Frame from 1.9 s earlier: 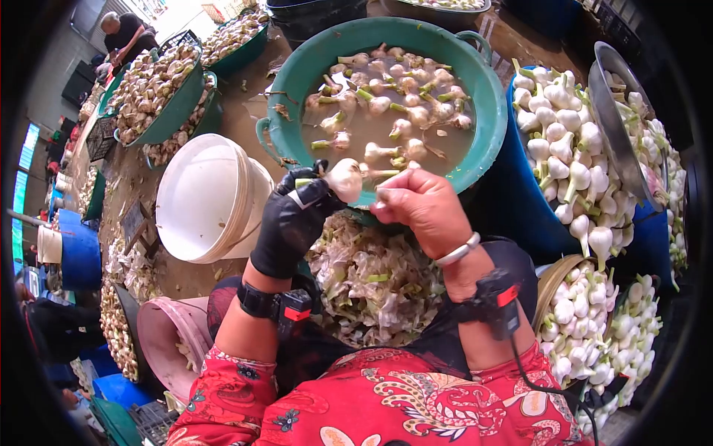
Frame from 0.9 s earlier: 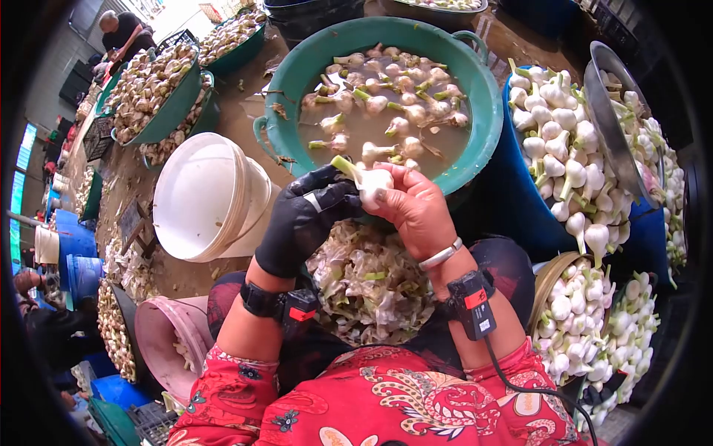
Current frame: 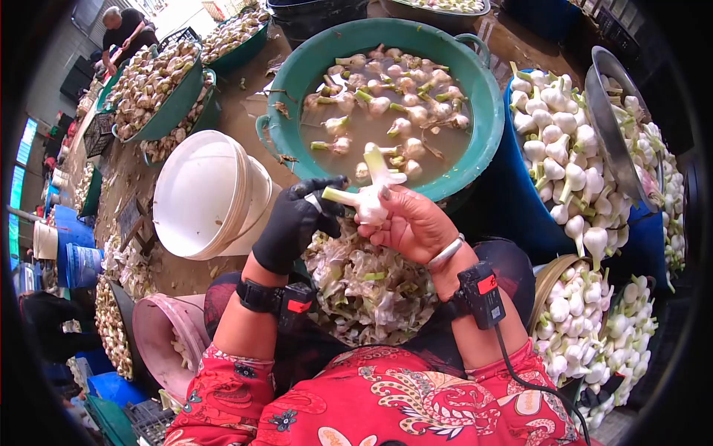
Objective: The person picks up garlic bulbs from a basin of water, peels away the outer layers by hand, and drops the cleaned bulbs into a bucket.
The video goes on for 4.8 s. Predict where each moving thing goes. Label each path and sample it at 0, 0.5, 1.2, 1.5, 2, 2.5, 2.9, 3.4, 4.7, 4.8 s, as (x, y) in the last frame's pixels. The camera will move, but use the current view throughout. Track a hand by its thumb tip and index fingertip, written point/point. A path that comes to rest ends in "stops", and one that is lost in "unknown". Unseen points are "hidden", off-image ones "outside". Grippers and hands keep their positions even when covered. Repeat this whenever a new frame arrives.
garlic bulb with green stem: (371, 204) (336, 177) hidden hidden hidden hidden hidden hidden hidden hidden
garlic bulb with green stem: (363, 171) (363, 171) (363, 171) (365, 176) (369, 186) (368, 184) (367, 206) (366, 201) (358, 223) (354, 211)
left hand: (333, 207)/(344, 183) (308, 177)/(324, 171) (345, 166)/(354, 152) (371, 186)/(372, 174) (348, 168)/(362, 166) (342, 176)/(355, 169) (341, 197)/(344, 186) (342, 190)/(354, 176) (354, 212)/(356, 195) (348, 203)/(349, 188)
right hand: (385, 188)/(367, 195) (442, 148)/(425, 135) (424, 177)/(422, 167) (446, 157)/(444, 153) (361, 205)/(374, 160) (361, 195)/(366, 163) (381, 182)/(361, 194) (377, 184)/(365, 186) (377, 212)/(378, 208) (376, 223)/(378, 220)

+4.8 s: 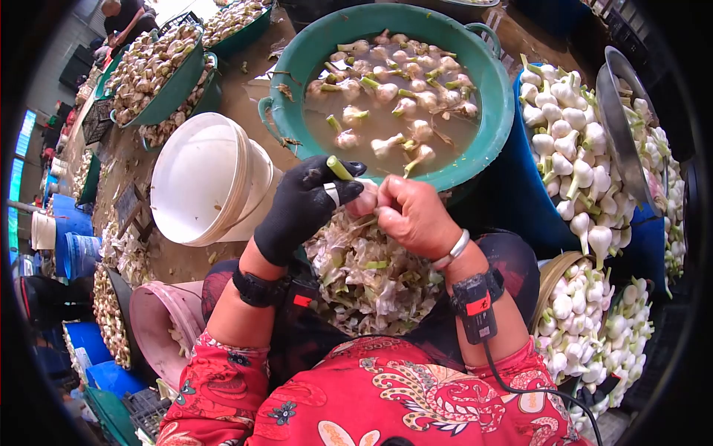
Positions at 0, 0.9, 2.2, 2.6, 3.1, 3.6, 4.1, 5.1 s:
garlic bulb with green stem: (361, 197) (376, 174) hidden hidden hidden hidden hidden hidden
garlic bulb with green stem: (381, 147) (381, 147) (406, 137) (395, 175) (382, 178) (385, 186) (394, 193) (373, 171)
left hand: (356, 189)/(358, 173) (369, 185)/(358, 160) (402, 128)/(400, 127) (366, 169)/(372, 166) (354, 167)/(360, 182) (365, 179)/(370, 171) (344, 171)/(355, 157) (346, 167)/(351, 147)
right hand: (385, 211)/(386, 207) (390, 175)/(391, 182) (421, 173)/(434, 144) (381, 186)/(389, 154) (387, 173)/(376, 161) (395, 172)/(379, 173) (401, 176)/(383, 179) (362, 220)/(369, 224)

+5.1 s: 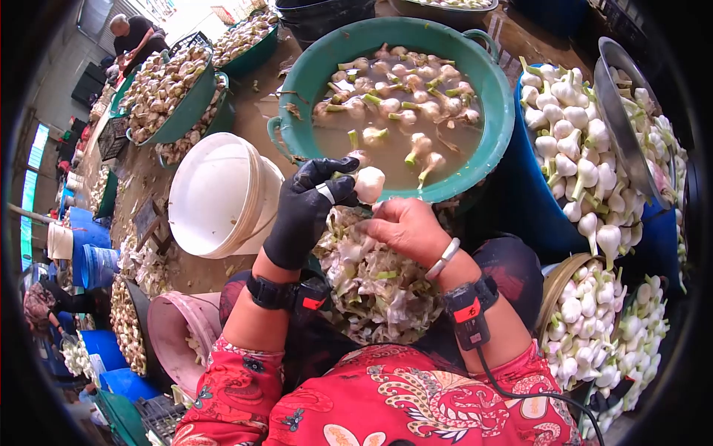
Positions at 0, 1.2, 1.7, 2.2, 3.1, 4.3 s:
garlic bulb with green stem: (358, 157) (358, 157) (357, 159) (395, 173) (385, 205) (254, 158)
left hand: (344, 182)/(349, 163) (128, 277)/(129, 283) (364, 150)/(355, 146) (374, 162)/(378, 166) (360, 197)/(362, 185) (238, 160)/(242, 144)
right hand: (365, 231)/(371, 234) (378, 242)/(376, 239) (408, 193)/(401, 187) (377, 193)/(396, 147) (393, 181)/(375, 189) (376, 239)/(377, 220)

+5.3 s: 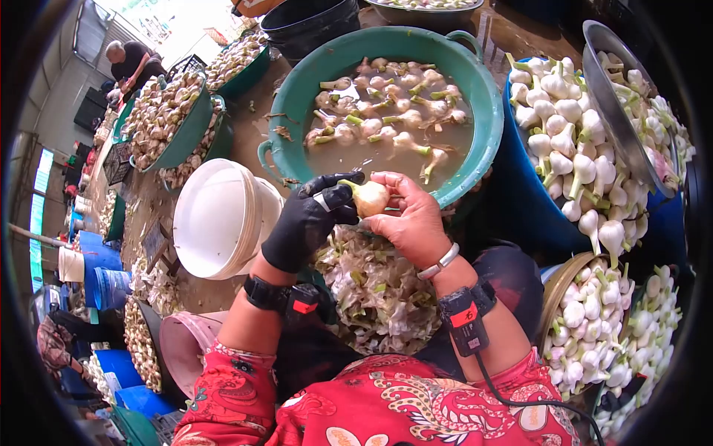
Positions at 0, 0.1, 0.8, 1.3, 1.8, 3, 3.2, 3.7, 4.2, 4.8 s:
garlic bulb with green stem: (371, 198) (369, 203) (362, 209) (366, 220) (322, 187) hidden hidden hidden hidden hidden
garlic bulb with green stem: (403, 140) (403, 140) (403, 140) (403, 140) (403, 140) (405, 153) (380, 187) (363, 199) (366, 209) (371, 207)
left hand: (350, 192)/(361, 181) (351, 203)/(356, 185) (337, 213)/(343, 202) (334, 218)/(343, 203) (288, 187)/(305, 181) (387, 136)/(391, 137) (349, 172)/(363, 170) (337, 198)/(340, 200) (345, 203)/(351, 208) (344, 209)/(350, 207)
right hand: (365, 224)/(371, 177) (362, 224)/(370, 179) (365, 203)/(350, 196) (370, 206)/(356, 201) (360, 267)/(363, 265) (412, 182)/(429, 156) (367, 211)/(386, 160) (362, 198)/(362, 177) (378, 190)/(365, 204) (374, 201)/(368, 196)

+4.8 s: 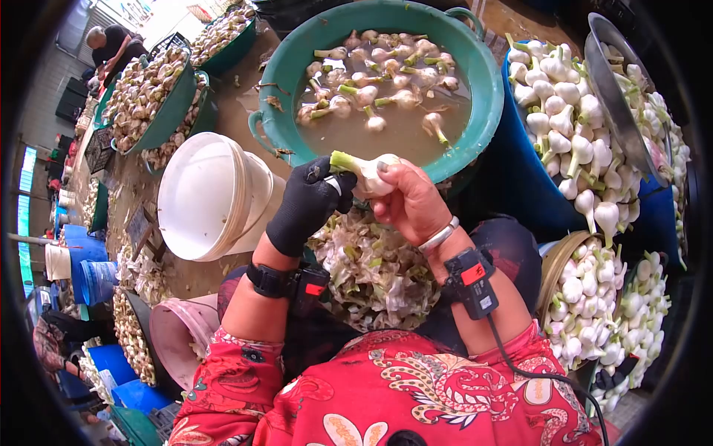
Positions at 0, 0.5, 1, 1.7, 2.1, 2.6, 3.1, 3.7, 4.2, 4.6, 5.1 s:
garlic bulb with green stem: (379, 175) (380, 178) (375, 187) (349, 173) (351, 165) (358, 158) (371, 160) hidden hidden hidden hidden
garlic bulb with green stem: (375, 123) (375, 123) (375, 123) (375, 123) (375, 123) (375, 123) (375, 123) (375, 123) (385, 147) (381, 173) (360, 169)
left hand: (349, 177)/(355, 175) (330, 168)/(340, 154) (357, 187)/(361, 159) (338, 179)/(344, 154) (335, 174)/(337, 150) (329, 161)/(336, 147) (349, 173)/(352, 160) (243, 141)/(244, 131) (383, 140)/(377, 143) (359, 169)/(366, 163) (324, 162)/(341, 165)
right hand: (383, 168)/(375, 164) (387, 171)/(370, 164) (382, 160)/(366, 156) (368, 172)/(371, 162) (388, 184)/(377, 179) (374, 174)/(378, 168) (390, 163)/(393, 166) (378, 223)/(379, 221) (434, 162)/(428, 156) (366, 196)/(371, 149) (361, 172)/(355, 153)

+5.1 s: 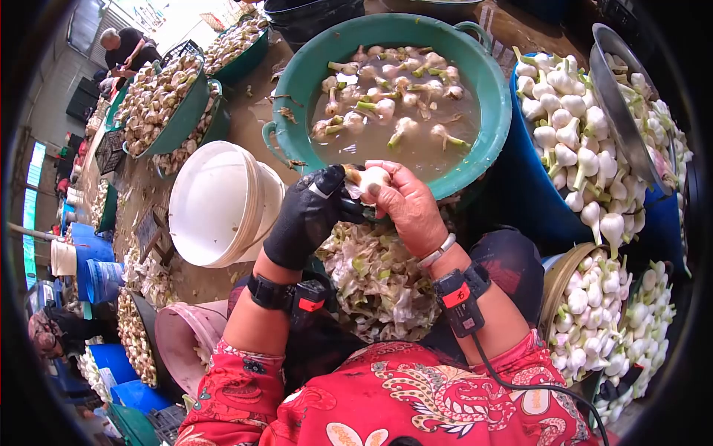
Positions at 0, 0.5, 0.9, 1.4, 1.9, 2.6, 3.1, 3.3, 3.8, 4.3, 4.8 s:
garlic bulb with green stem: (373, 182) (379, 190) (378, 231) (362, 196) (254, 171) hidden hidden hidden hidden hidden hidden
garlic bulb with green stem: (407, 126) (407, 126) (407, 126) (407, 126) (407, 126) (407, 126) (407, 126) (407, 126) (413, 128) (380, 190) (380, 189)
left hand: (338, 174)/(354, 177) (356, 184)/(367, 180) (362, 210)/(371, 185) (340, 192)/(350, 181) (233, 169)/(238, 161) (368, 235)/(360, 163) (409, 251)/(405, 203) (415, 193)/(414, 159) (413, 146)/(416, 144) (357, 187)/(366, 169) (350, 182)/(363, 172)
right hand: (374, 185)/(368, 166) (386, 177)/(378, 163) (382, 201)/(367, 224) (388, 189)/(388, 177) (376, 252)/(374, 247) (363, 241)/(363, 235) (379, 255)/(380, 246) (406, 209)/(421, 166) (453, 162)/(455, 144) (393, 201)/(376, 165) (369, 205)/(378, 166)

